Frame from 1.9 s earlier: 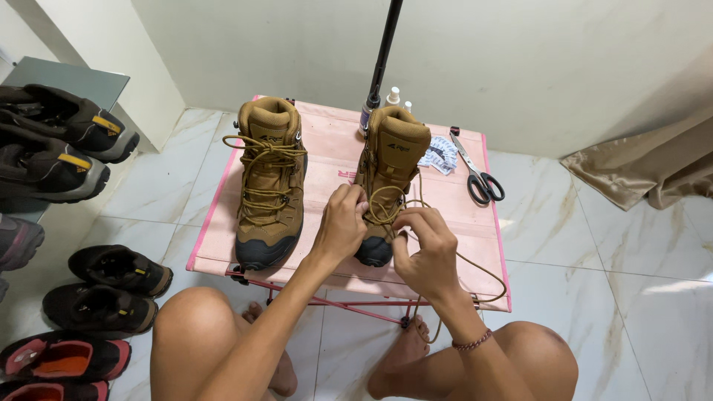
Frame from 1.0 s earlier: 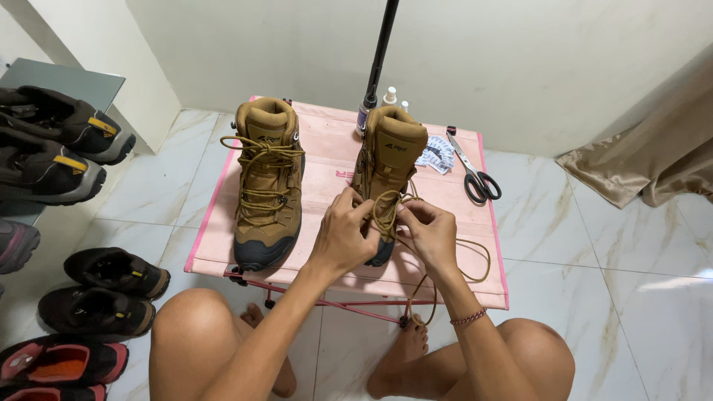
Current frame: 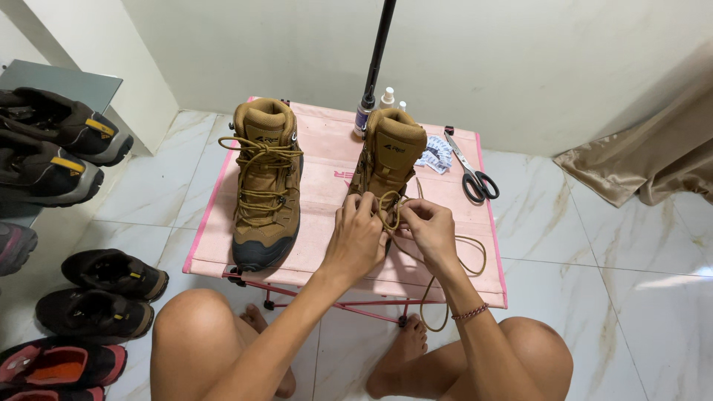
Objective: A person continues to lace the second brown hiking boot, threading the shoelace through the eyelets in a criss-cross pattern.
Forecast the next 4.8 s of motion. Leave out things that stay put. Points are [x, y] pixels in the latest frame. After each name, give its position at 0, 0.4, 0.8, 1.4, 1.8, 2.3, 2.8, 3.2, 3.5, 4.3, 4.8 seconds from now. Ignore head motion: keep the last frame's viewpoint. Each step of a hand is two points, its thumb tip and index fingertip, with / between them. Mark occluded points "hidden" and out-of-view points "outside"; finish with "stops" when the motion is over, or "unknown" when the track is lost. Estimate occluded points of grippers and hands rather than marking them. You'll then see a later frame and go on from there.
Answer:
tan shoelace: [393, 213] [391, 218] [384, 217] [381, 215] [383, 216] [390, 220] [393, 223] [390, 224] [383, 219] [378, 222] [388, 224]
left hand: [376, 236]/[380, 229] [368, 227]/[378, 207] [360, 219]/[361, 228] [361, 221]/[356, 230] [354, 219]/[357, 230] [358, 220]/[354, 219] [373, 229]/[381, 230] [361, 207]/[361, 196] [359, 199]/[363, 201] [353, 181]/[354, 171] [388, 206]/[396, 200]
right hand: [399, 211]/[395, 209] [397, 215]/[393, 209] [384, 231]/[385, 223] [385, 224]/[383, 222] [386, 229]/[385, 226] [402, 221]/[397, 213] [400, 217]/[395, 212] [396, 215]/[394, 212] [373, 232]/[396, 214] [364, 234]/[394, 213] [397, 218]/[387, 225]

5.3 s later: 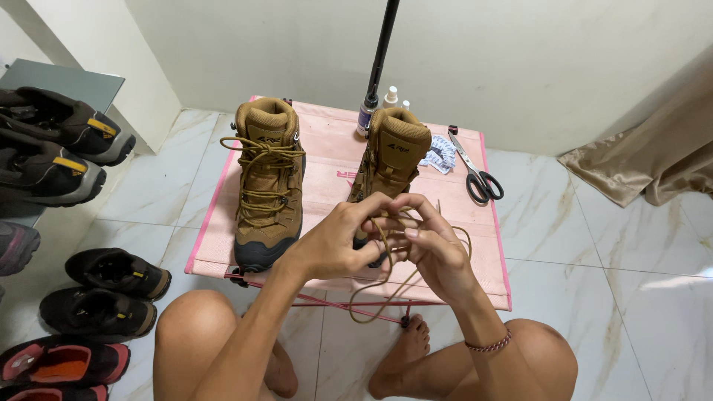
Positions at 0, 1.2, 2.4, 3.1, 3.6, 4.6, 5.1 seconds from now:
tan shoelace: [390, 236] [346, 228] [372, 221] [372, 217] [378, 213] [372, 230] [383, 218]
left hand: [383, 244]/[400, 220] [344, 200]/[361, 201] [250, 153]/[240, 139] [383, 212]/[379, 242] [393, 223]/[400, 231] [387, 211]/[396, 229] [371, 192]/[384, 237]
right hand: [407, 231]/[390, 203] [389, 226]/[379, 200] [464, 181]/[446, 193] [390, 249]/[372, 243] [399, 232]/[394, 244] [398, 233]/[401, 236] [410, 216]/[401, 218]

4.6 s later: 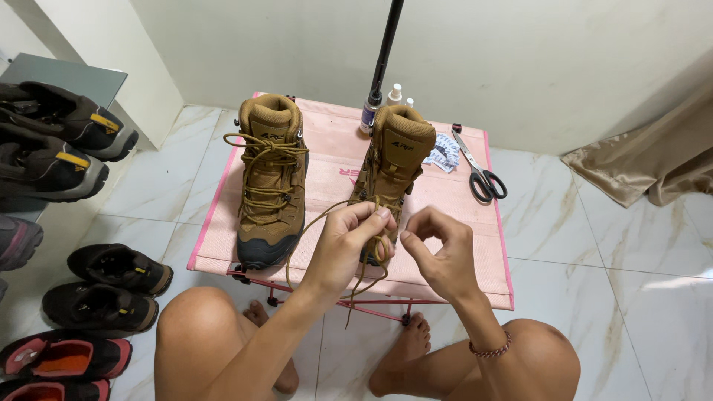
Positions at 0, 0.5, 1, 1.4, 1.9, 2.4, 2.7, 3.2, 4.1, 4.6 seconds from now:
tan shoelace: [373, 228] [384, 217] [395, 217] [387, 196] [381, 208] [407, 207] [404, 215] [394, 208] [383, 201] [385, 206]
left hand: [389, 209]/[397, 227] [373, 190]/[385, 235] [392, 198]/[390, 230] [353, 174]/[353, 207] [404, 200]/[402, 226] [369, 188]/[371, 214] [378, 199]/[386, 222] [379, 203]/[387, 216] [392, 202]/[400, 205] [303, 151]/[319, 163]
right hand: [400, 232]/[402, 235] [411, 214]/[403, 216] [403, 225]/[396, 238] [460, 187]/[460, 223] [411, 205]/[391, 201] [456, 186]/[448, 191] [384, 200]/[376, 187] [390, 209]/[389, 193] [387, 200]/[378, 206] [428, 217]/[426, 239]

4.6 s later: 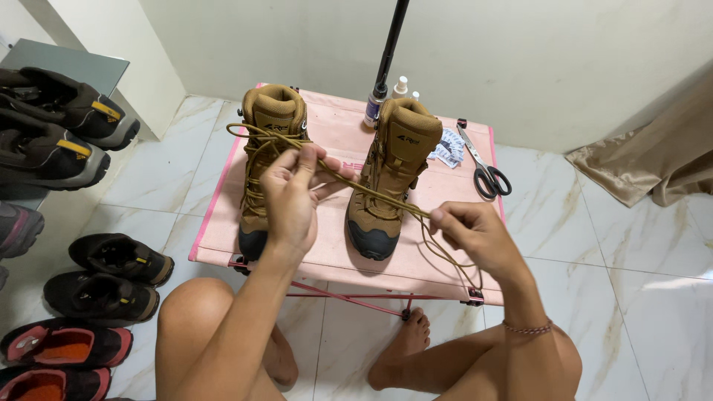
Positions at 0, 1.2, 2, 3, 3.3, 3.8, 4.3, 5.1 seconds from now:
tan shoelace: [390, 200] [393, 224] [382, 230] [384, 209] [383, 208] [395, 202] [397, 205] [381, 204]
left hand: [309, 144]/[324, 156] [376, 188]/[377, 207] [324, 170]/[331, 176] [370, 191]/[373, 195] [363, 190]/[369, 195] [397, 222]/[397, 210] [388, 220]/[386, 221] [375, 201]/[369, 202]
right hand: [433, 213]/[431, 236] [439, 203]/[449, 230] [462, 206]/[479, 233] [416, 203]/[409, 199] [411, 199]/[406, 199] [412, 199]/[407, 198] [409, 200]/[406, 196] [390, 217]/[391, 215]

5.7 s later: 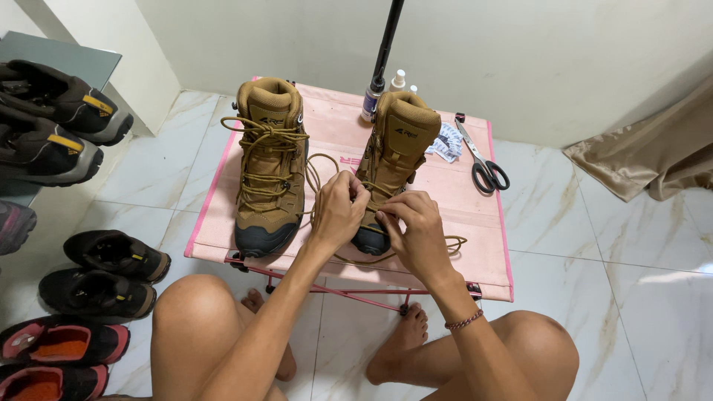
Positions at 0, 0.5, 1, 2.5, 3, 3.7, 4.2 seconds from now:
tan shoelace: [373, 196] [376, 197] [376, 196] [375, 196] [372, 189] [382, 196] [390, 205]
left hand: [361, 189]/[359, 193] [374, 209]/[371, 224] [372, 210]/[369, 218] [369, 189]/[368, 191] [357, 171]/[364, 172] [358, 190]/[370, 174] [374, 207]/[384, 185]
right hand: [380, 212]/[380, 212] [383, 222]/[380, 212] [390, 219]/[383, 214] [372, 200]/[390, 177] [368, 218]/[388, 174] [415, 191]/[410, 187] [388, 248]/[402, 225]

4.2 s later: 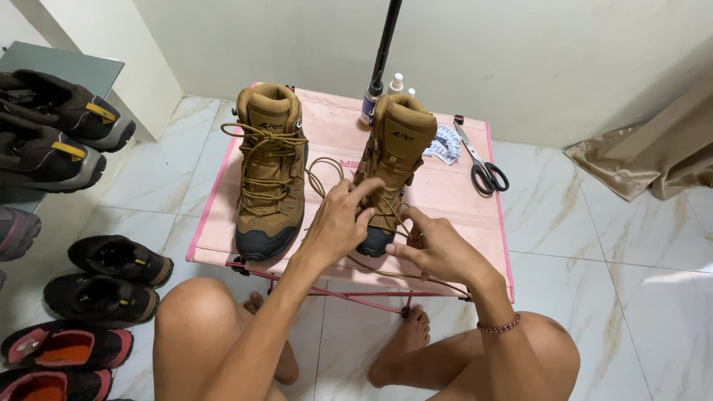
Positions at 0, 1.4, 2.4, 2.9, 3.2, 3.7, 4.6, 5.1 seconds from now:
tan shoelace: [388, 207] [390, 211] [372, 216] [372, 215] [379, 210] [369, 215] [409, 210] [428, 196]
left hand: [371, 209]/[382, 187] [395, 219]/[394, 211] [366, 197]/[364, 196] [365, 199]/[361, 197] [369, 193]/[370, 194] [348, 178]/[357, 182] [382, 208]/[376, 197] [376, 187]/[378, 184]
right hand: [386, 250]/[400, 227] [401, 205]/[399, 217] [386, 222]/[387, 210] [380, 215]/[382, 209] [375, 220]/[388, 198] [371, 227]/[389, 202] [449, 190]/[441, 196] [560, 170]/[542, 156]

